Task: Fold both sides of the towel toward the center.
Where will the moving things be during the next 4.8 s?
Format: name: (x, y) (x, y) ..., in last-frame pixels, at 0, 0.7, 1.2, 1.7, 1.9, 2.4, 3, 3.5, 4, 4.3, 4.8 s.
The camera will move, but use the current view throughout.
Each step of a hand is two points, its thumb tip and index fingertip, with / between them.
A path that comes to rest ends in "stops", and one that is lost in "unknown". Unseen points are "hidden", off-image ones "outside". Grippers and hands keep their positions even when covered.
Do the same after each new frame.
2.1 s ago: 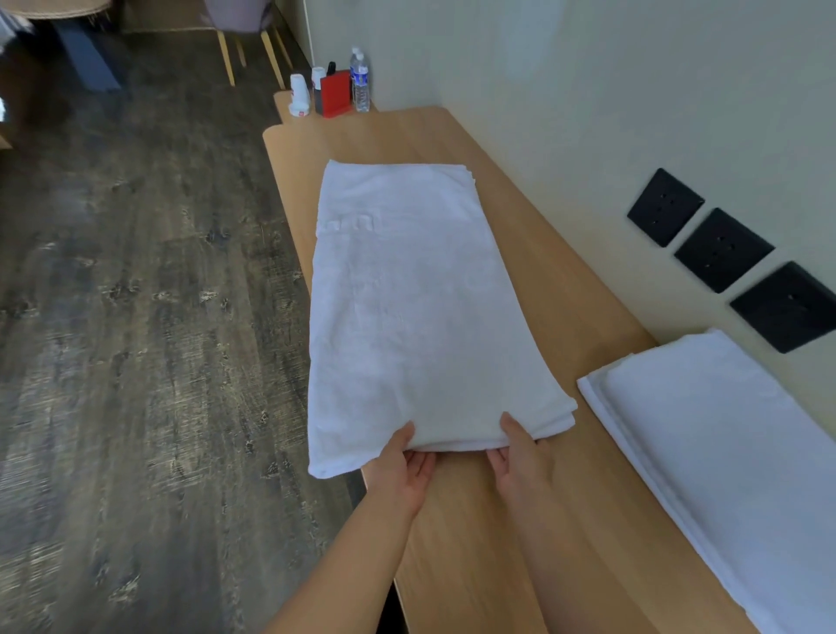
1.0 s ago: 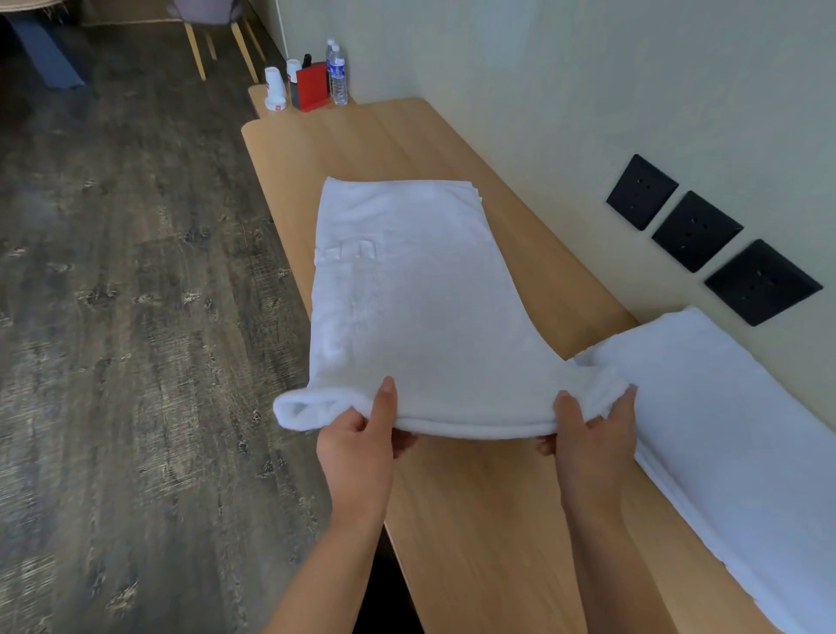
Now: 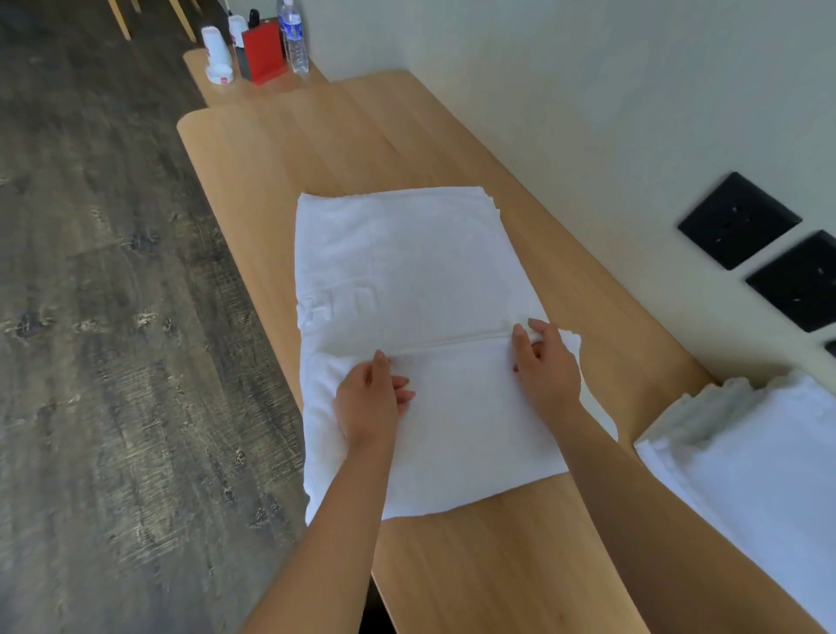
white bath towel: (425, 342) (437, 335) (439, 334) (431, 347) (431, 347) (442, 353) (443, 371) (445, 373) (443, 377) (442, 386) (441, 384)
left hand: (377, 352)/(393, 364) (443, 379)/(429, 340) (463, 388)/(440, 346) (404, 401)/(388, 361) (402, 394)/(384, 357) (336, 415)/(301, 397) (326, 448)/(324, 456) (325, 434)/(324, 449) (324, 447)/(324, 465) (319, 478)/(321, 496) (424, 465)/(418, 416)
right hand: (521, 325)/(526, 322) (484, 392)/(472, 357) (555, 367)/(574, 341) (528, 391)/(548, 355) (538, 399)/(559, 364) (550, 420)/(590, 406) (576, 424)/(579, 440) (579, 435)/(600, 442) (589, 439)/(579, 438) (587, 462)/(586, 467) (458, 474)/(456, 426)

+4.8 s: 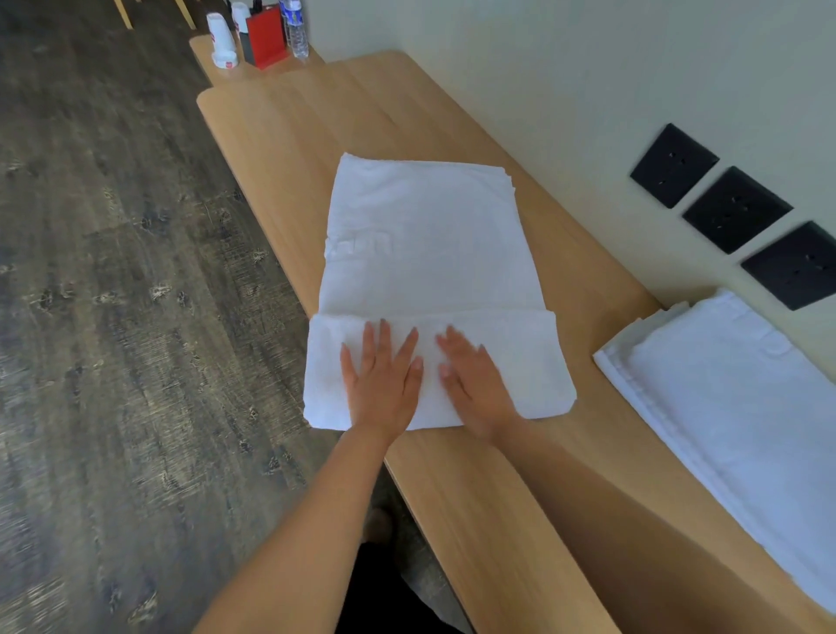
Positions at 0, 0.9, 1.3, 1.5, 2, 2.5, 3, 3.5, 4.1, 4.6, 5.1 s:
white bath towel: (431, 295) (434, 298) (433, 298) (435, 295) (456, 328) (462, 307) (448, 304) (451, 295) (456, 300) (453, 297) (448, 292)
left hand: (418, 356)/(413, 323) (419, 361)/(393, 333) (423, 426)/(446, 365) (403, 398)/(446, 360) (420, 412)/(456, 397) (438, 293)/(451, 274) (437, 286)/(412, 290) (443, 321)/(439, 301) (443, 327)/(442, 296) (437, 318)/(446, 288) (427, 310)/(434, 282)
right hand: (444, 363)/(443, 331) (493, 380)/(504, 343) (478, 415)/(478, 355) (502, 399)/(468, 354) (556, 424)/(524, 420) (532, 306)/(514, 287) (509, 293)/(514, 291) (478, 295)/(472, 280) (483, 333)/(495, 304) (519, 336)/(546, 315) (468, 325)/(476, 299)

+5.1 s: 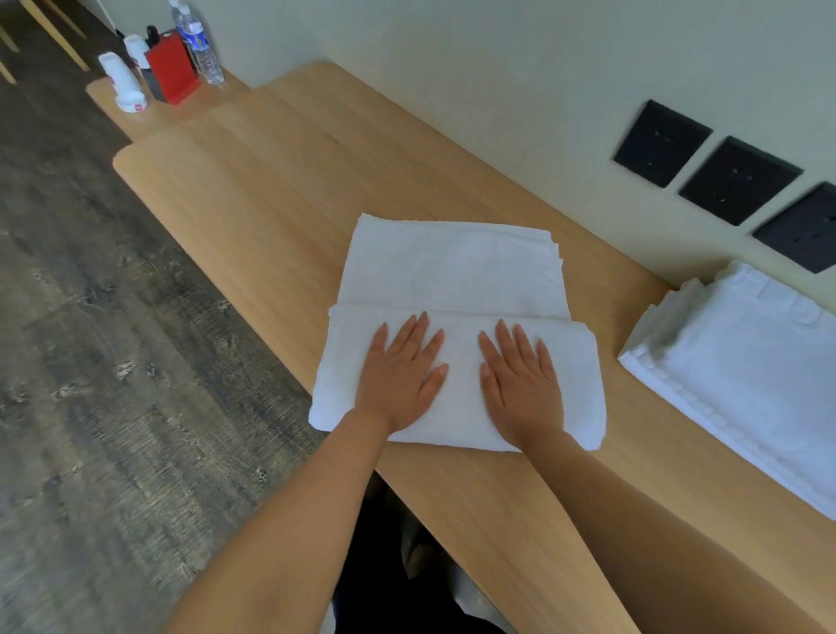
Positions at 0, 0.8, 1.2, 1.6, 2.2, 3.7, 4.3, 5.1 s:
white bath towel: (457, 333) (460, 327) (458, 330) (452, 336) (450, 333) (442, 289) (452, 320) (459, 300)
left hand: (443, 364)/(439, 323) (428, 341)/(415, 315) (438, 387)/(457, 445) (427, 386)/(442, 456) (426, 386)/(422, 407) (457, 384)/(429, 320) (404, 311)/(435, 277) (448, 244)/(452, 244)
right hand: (489, 366)/(488, 332) (484, 362)/(488, 338) (455, 396)/(450, 440) (455, 405)/(452, 444) (452, 395)/(452, 415) (482, 352)/(475, 300) (478, 319)/(472, 305) (500, 268)/(501, 260)

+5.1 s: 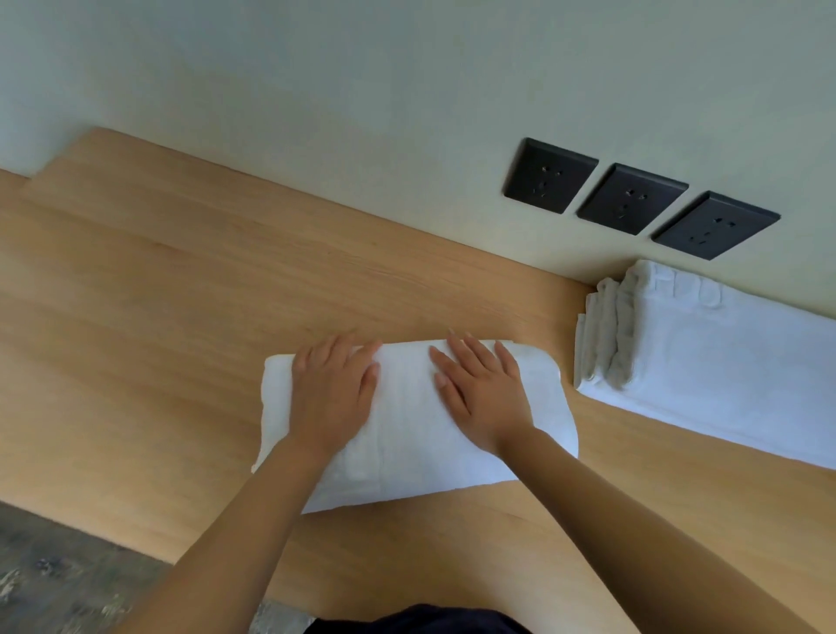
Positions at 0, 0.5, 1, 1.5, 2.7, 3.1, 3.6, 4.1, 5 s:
white bath towel: (413, 421) (429, 424) (427, 414) (429, 412) (431, 400) (416, 396) (409, 392) (407, 393) (410, 384)
left hand: (375, 365)/(374, 350) (416, 401)/(401, 365) (415, 395)/(405, 361) (417, 390)/(406, 357) (414, 374)/(409, 346) (410, 375)/(403, 348) (354, 360)/(350, 318) (333, 343)/(316, 307) (409, 418)/(408, 428)
right hand: (444, 374)/(433, 347) (493, 346)/(535, 337) (502, 335)/(509, 319) (523, 313)/(535, 303) (484, 356)/(491, 329) (429, 365)/(428, 339) (432, 360)/(431, 332) (430, 360)/(430, 331) (415, 409)/(409, 431)

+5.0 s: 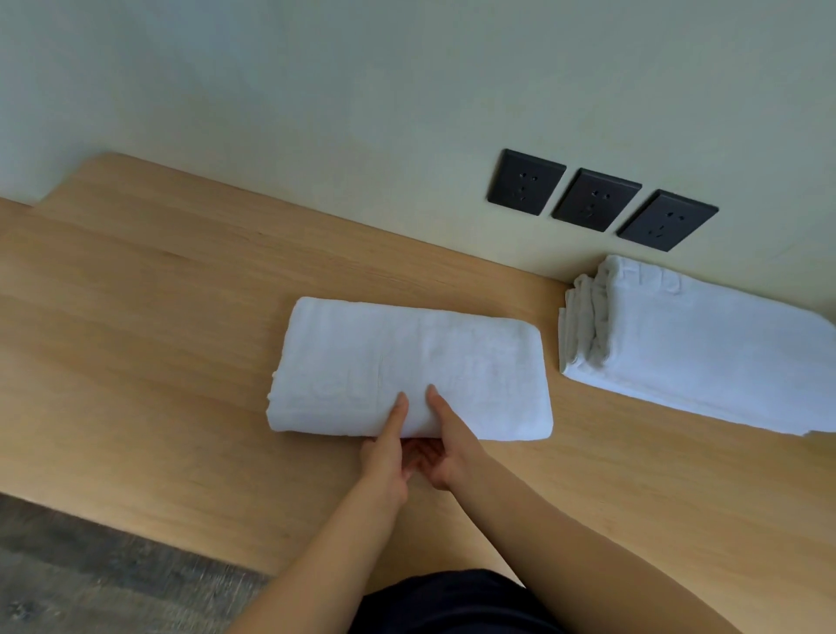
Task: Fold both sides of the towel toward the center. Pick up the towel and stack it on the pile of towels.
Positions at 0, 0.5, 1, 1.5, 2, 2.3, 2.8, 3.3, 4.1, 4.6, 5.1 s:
white bath towel: (411, 369) (411, 387) (448, 362) (746, 291) (739, 325) (740, 319) (757, 323) stops
left hand: (413, 395)/(411, 412) (395, 395)/(408, 395) (445, 384)/(452, 366) (782, 289)/(750, 283) (769, 345)/(743, 332) (774, 337)/(742, 324) (820, 361)/(783, 378) (805, 292)/(776, 264) (783, 298)/(757, 266) (768, 289)/(751, 267) (765, 288)/(737, 255)
right hand: (419, 386)/(413, 412) (428, 395)/(422, 407) (531, 383)/(503, 368) outside outside/(790, 346) outside/(788, 338) (831, 365)/(831, 365) outside (830, 310)/(831, 287) (835, 304)/(833, 285) (798, 298)/(765, 272)

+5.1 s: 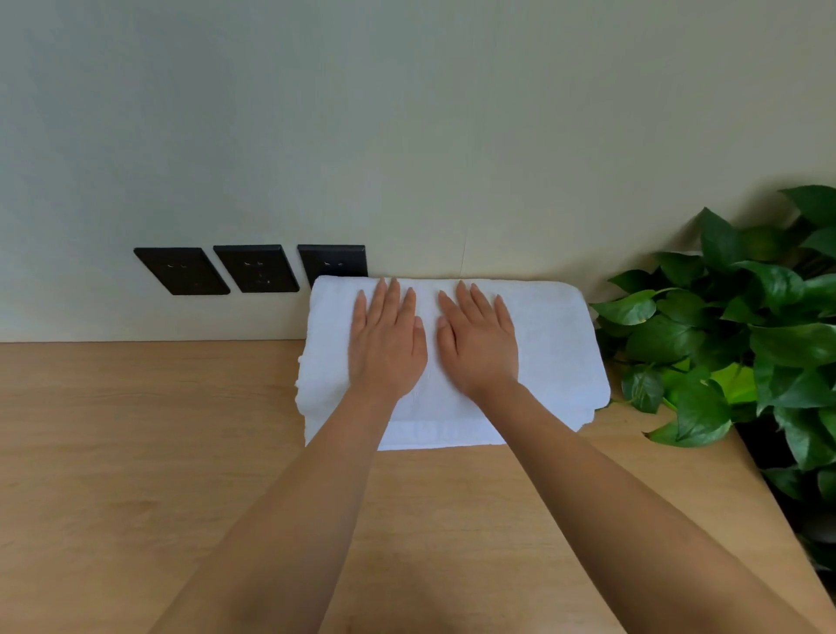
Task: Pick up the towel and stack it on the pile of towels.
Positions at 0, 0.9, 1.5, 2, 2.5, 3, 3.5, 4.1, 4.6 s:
left hand: (417, 316)/(407, 284) (359, 323)/(341, 287) (289, 333)/(290, 314) outside outside unknown
right hand: (448, 318)/(445, 291) (444, 321)/(440, 294) (458, 309)/(442, 291) (143, 456)/(160, 430) outside outside outside outside outside

